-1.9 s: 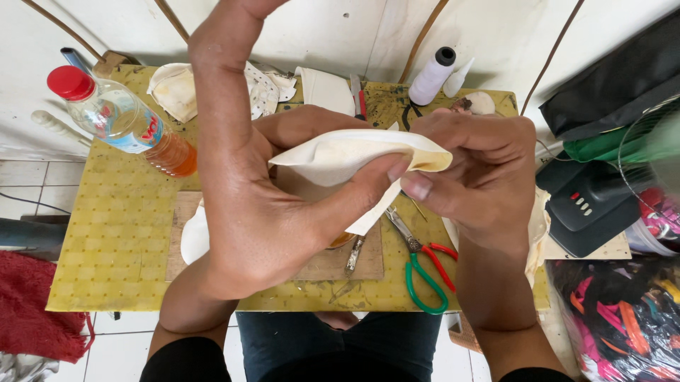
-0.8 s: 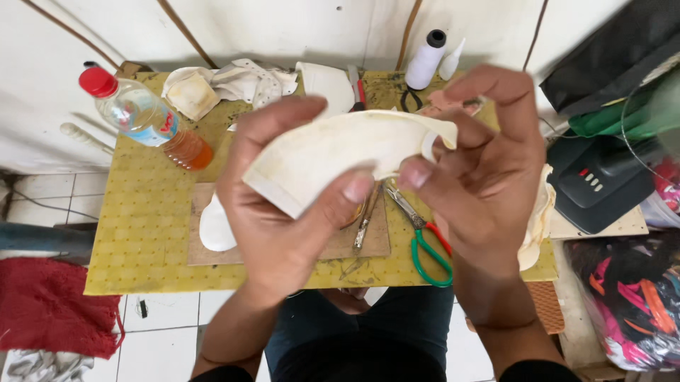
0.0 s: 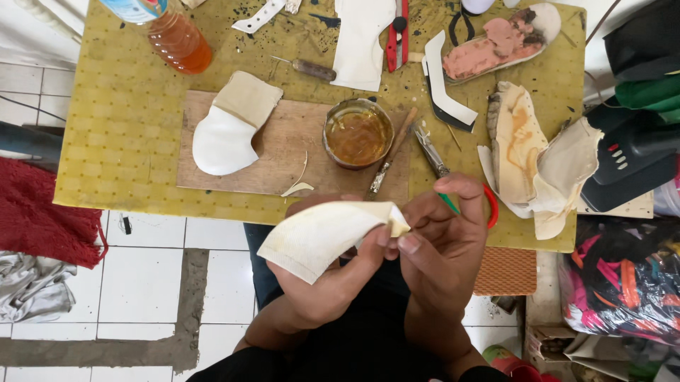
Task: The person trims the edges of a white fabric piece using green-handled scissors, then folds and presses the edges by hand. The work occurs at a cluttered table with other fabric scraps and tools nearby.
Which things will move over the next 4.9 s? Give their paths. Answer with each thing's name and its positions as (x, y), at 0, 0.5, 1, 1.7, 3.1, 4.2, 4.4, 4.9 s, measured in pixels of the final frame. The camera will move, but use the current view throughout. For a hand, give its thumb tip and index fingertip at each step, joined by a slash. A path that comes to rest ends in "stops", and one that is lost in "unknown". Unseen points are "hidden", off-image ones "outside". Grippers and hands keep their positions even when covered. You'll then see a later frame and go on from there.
curved white fabric piece: (327, 231) (325, 234) (330, 240) (336, 242) (383, 266) (398, 288) (400, 287) (405, 284)
left hand: (382, 233)/(339, 203) (381, 227)/(334, 189) (385, 234)/(332, 187) (389, 231)/(334, 187) (397, 269)/(333, 205) (378, 279)/(335, 233) (390, 287)/(339, 237) (413, 283)/(342, 220)
right hand: (404, 236)/(441, 191) (409, 235)/(408, 185) (406, 238)/(390, 184) (408, 237)/(388, 183) (426, 251)/(400, 185) (425, 256)/(409, 186) (421, 255)/(412, 188) (440, 259)/(417, 192)

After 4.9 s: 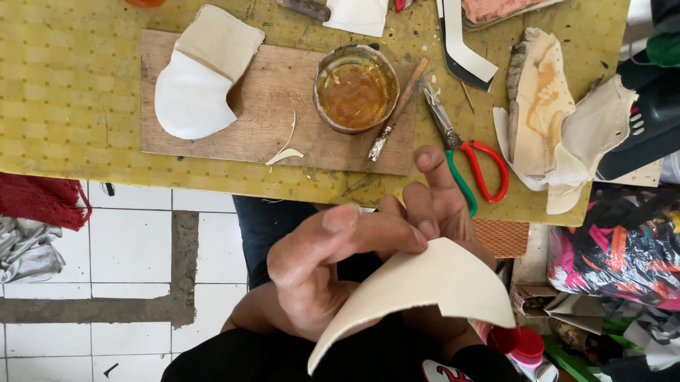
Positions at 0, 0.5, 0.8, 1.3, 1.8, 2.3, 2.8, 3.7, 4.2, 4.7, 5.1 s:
curved white fabric piece: (412, 286) (344, 195) (341, 205) (341, 223) (346, 222) (345, 230) (363, 243) (349, 234) stops
left hand: (425, 292)/(336, 213) (406, 227)/(331, 116) (407, 232)/(321, 125) (401, 235)/(294, 143) (403, 240)/(298, 141) (409, 241)/(296, 162) (411, 236)/(310, 184) (405, 251)/(301, 154) (406, 249)/(305, 154) (412, 252)/(301, 157) (414, 255)/(300, 156)
right hand: (454, 252)/(428, 167) (436, 236)/(476, 173) (435, 232)/(472, 166) (431, 235)/(498, 181) (432, 240)/(507, 181) (440, 235)/(504, 171) (435, 230)/(514, 191) (439, 248)/(506, 158) (448, 250)/(504, 156) (443, 244)/(517, 167) (468, 240)/(514, 171)

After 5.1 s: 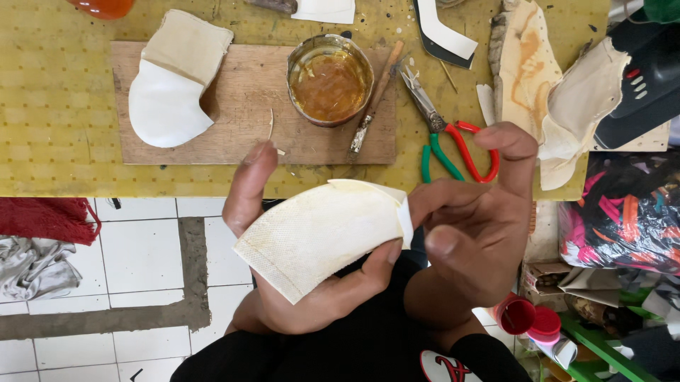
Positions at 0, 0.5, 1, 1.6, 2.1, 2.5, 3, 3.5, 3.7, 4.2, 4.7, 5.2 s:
curved white fabric piece: (322, 231) (319, 231) (328, 235) (328, 230) (334, 230) (324, 225) (359, 206) (380, 218) (383, 234) (375, 240) (375, 245) (374, 239)
left hand: (390, 247)/(261, 157) (386, 247)/(251, 163) (389, 246)/(268, 163) (382, 251)/(276, 151) (387, 254)/(287, 144) (387, 249)/(278, 124) (396, 264)/(364, 109) (378, 236)/(340, 208) (376, 241)/(355, 237) (380, 245)/(369, 240) (379, 245)/(374, 247) (378, 249)/(372, 257)
right hand: (439, 228)/(484, 152) (420, 237)/(492, 157) (415, 231)/(510, 142) (412, 237)/(491, 146) (409, 243)/(484, 153) (417, 255)/(477, 156) (411, 237)/(477, 222) (410, 220)/(452, 192) (398, 238)/(428, 212) (392, 243)/(403, 230) (395, 244)/(404, 236) (395, 247)/(404, 237)

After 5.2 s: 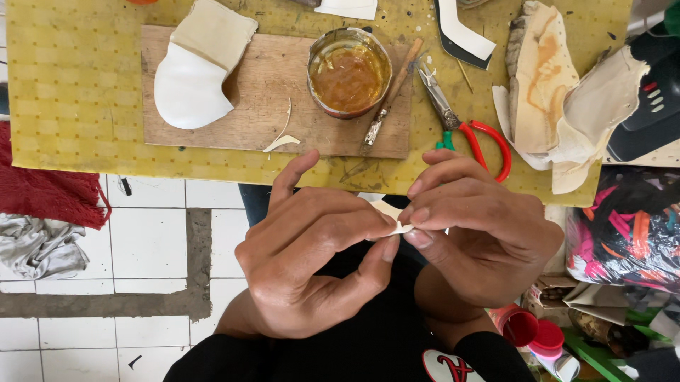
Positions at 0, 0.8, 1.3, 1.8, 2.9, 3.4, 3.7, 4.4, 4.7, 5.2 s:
curved white fabric piece: (391, 219) (393, 232) (394, 233) (393, 233) (395, 254) (401, 256) (402, 258) (401, 253) (402, 259) (428, 246)
left hand: (396, 226)/(389, 234) (394, 233)/(385, 238) (397, 240)/(387, 250) (394, 240)/(389, 252) (411, 256)/(413, 224) (399, 253)/(434, 228) (405, 253)/(438, 227) (409, 251)/(426, 221) (403, 257)/(420, 240) (424, 255)/(424, 255)
right hand: (410, 229)/(420, 220) (414, 242)/(423, 232) (415, 242)/(421, 236) (412, 249)/(418, 241) (432, 255)/(430, 253) (436, 263)/(426, 251) (432, 249)/(429, 252) (439, 252)/(429, 251) (435, 249)/(429, 253) (445, 255)/(440, 252)

